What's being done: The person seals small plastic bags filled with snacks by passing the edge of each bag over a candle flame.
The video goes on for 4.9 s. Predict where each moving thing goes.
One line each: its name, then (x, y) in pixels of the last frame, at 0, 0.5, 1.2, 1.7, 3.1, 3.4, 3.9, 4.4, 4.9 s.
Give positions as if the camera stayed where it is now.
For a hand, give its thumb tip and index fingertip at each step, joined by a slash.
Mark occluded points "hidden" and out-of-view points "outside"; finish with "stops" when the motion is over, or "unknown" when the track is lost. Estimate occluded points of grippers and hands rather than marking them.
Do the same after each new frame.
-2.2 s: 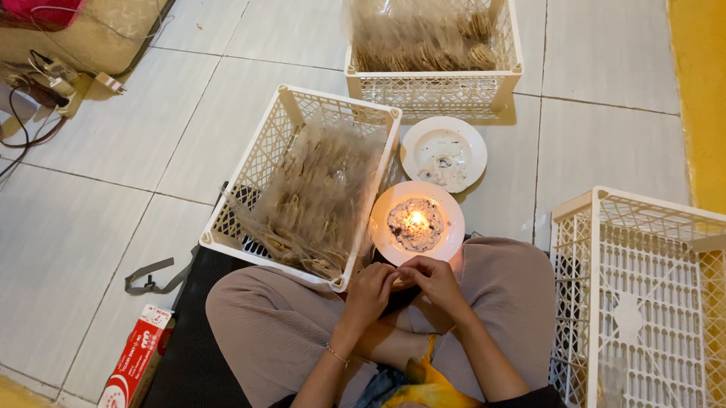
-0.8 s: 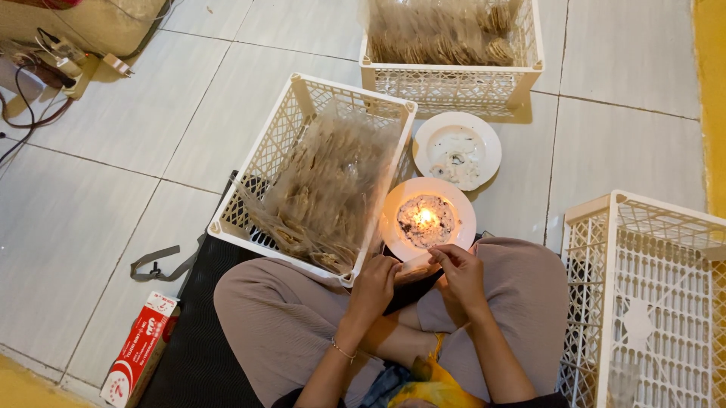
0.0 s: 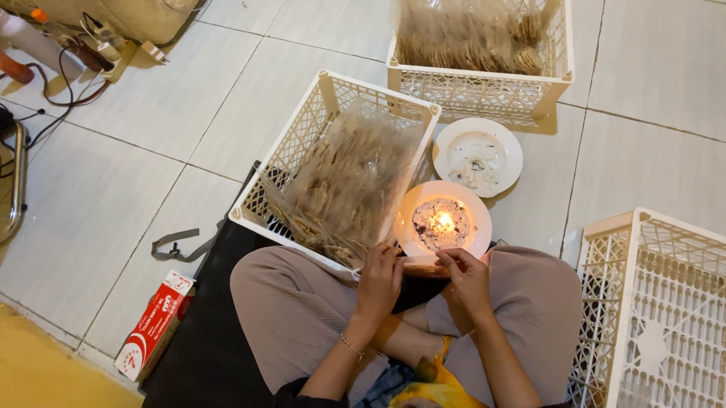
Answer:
left hand: (403, 260)/(397, 254) (417, 265)/(415, 262) (416, 264)/(414, 265) (403, 262)/(402, 263) (409, 264)/(407, 264) stops
right hand: (441, 255)/(437, 253) (427, 262)/(420, 261) (429, 258)/(423, 260) (421, 269)/(414, 261) (423, 260)/(415, 258) stops

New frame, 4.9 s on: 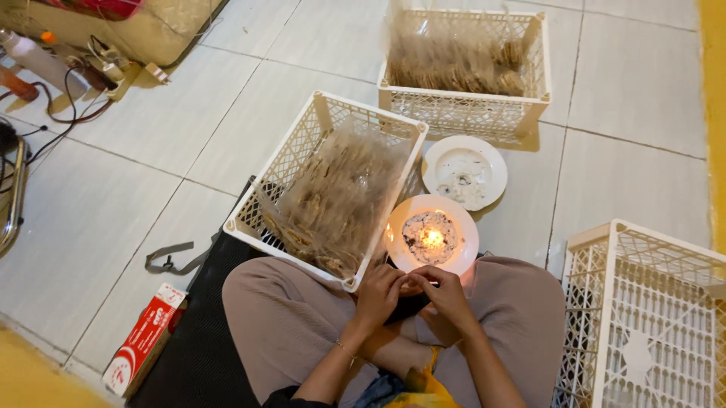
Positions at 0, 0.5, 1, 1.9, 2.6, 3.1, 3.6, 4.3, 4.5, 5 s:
left hand: (404, 278)/(403, 277) (406, 278)/(404, 277) (405, 278)/(402, 278) (401, 276)/(398, 276) (402, 276)/(388, 282) (394, 275)/(380, 281) (385, 271)/(381, 268) (408, 283)/(403, 285) stops
right hand: (413, 277)/(409, 275) (423, 274)/(419, 269) (431, 268)/(428, 264) (438, 264)/(436, 262) (439, 263)/(436, 262) (434, 266)/(430, 265) (431, 268)/(426, 267) (417, 280)/(414, 276) (418, 280)/(416, 276) (414, 281)/(409, 285)

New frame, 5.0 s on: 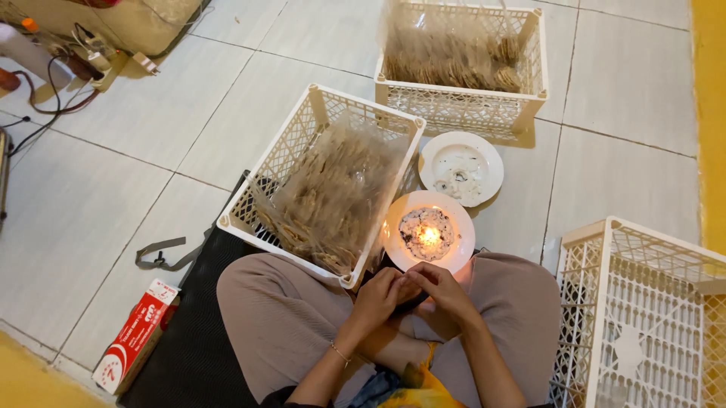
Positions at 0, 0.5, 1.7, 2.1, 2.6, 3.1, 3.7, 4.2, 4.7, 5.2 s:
small clear plastic bag of snacks: (408, 290) (404, 285) (403, 285) (408, 282) (409, 281) (406, 280) (400, 276) (396, 280) (399, 280) (411, 289)
left hand: (402, 280)/(400, 277) (398, 275)/(394, 278) (397, 280)/(393, 282) (399, 282)/(394, 282) (400, 282)/(395, 282) (392, 282)/(389, 283) (384, 272)/(376, 276) (382, 273)/(376, 276) (383, 272)/(376, 274) (406, 280)/(403, 268)
right hand: (411, 275)/(406, 279) (404, 274)/(399, 279) (405, 277)/(407, 273) (416, 267)/(418, 273) (425, 261)/(425, 265) (425, 260)/(423, 268) (428, 258)/(416, 259) (413, 278)/(409, 273) (416, 275)/(412, 271) (409, 281)/(407, 278)

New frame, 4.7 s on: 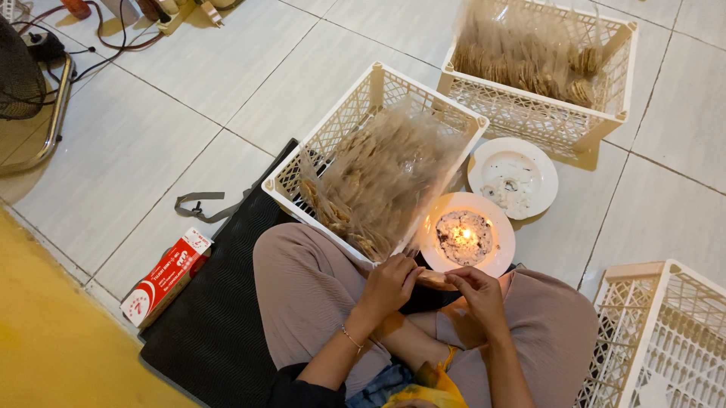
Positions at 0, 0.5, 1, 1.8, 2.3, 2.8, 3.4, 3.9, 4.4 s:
small clear plastic bag of snacks: (434, 280) (446, 291) (447, 286) (447, 284) (438, 280) (444, 279) (449, 284) (444, 282) (451, 308)
left hand: (422, 270)/(413, 271) (444, 281)/(443, 270) (445, 278)/(440, 278) (438, 276)/(433, 277) (429, 270)/(426, 271) (429, 270)/(423, 271) (433, 272)/(422, 265) (425, 264)/(428, 265) (426, 263)/(432, 276)
right hand: (451, 278)/(447, 273) (443, 282)/(441, 279) (452, 278)/(453, 275) (459, 272)/(458, 271) (447, 278)/(441, 275) (467, 267)/(458, 270) (476, 264)/(466, 268) (481, 267)/(465, 270) (483, 268)/(469, 271)

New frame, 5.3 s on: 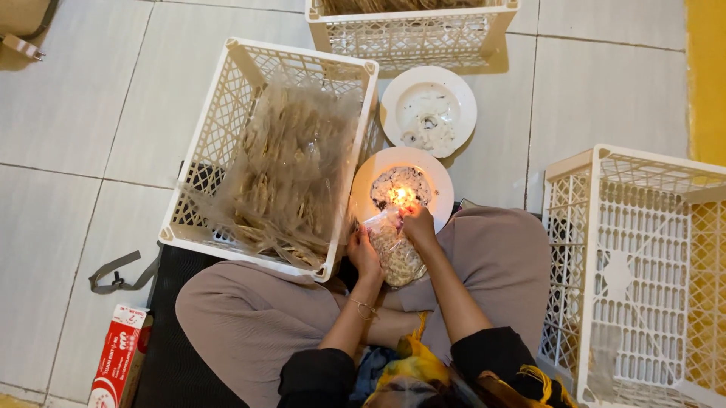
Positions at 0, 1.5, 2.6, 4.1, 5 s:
small clear plastic bag of snacks: (396, 249) (399, 243) (402, 249) (409, 258) (407, 251)
left hand: (359, 225)/(367, 227) (365, 220)/(371, 219) (370, 222)/(378, 223) stops
right hand: (400, 208)/(397, 214) (405, 201)/(402, 207) (417, 208)/(410, 211) (425, 208)/(423, 208) (421, 211)/(423, 217)

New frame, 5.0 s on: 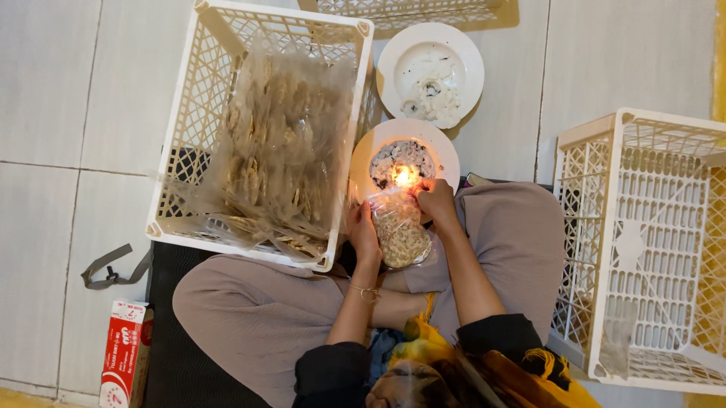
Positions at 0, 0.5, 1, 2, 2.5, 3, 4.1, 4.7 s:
small clear plastic bag of snacks: (399, 231) (400, 230) (399, 225) (396, 220) (395, 219) (394, 216) (395, 222) (394, 216)
left hand: (363, 202)/(370, 204) (364, 202)/(365, 195) (363, 199)/(373, 200) (361, 194)/(367, 194) (360, 190)/(368, 190) (360, 186)/(366, 183) (363, 187)/(372, 190) (365, 190)/(373, 192)
right hand: (413, 189)/(415, 195) (411, 188)/(411, 195) (410, 182)/(408, 187) (405, 178)/(407, 185) (411, 176)/(406, 180) (406, 171)/(404, 177) (415, 177)/(412, 184) (417, 182)/(416, 187)

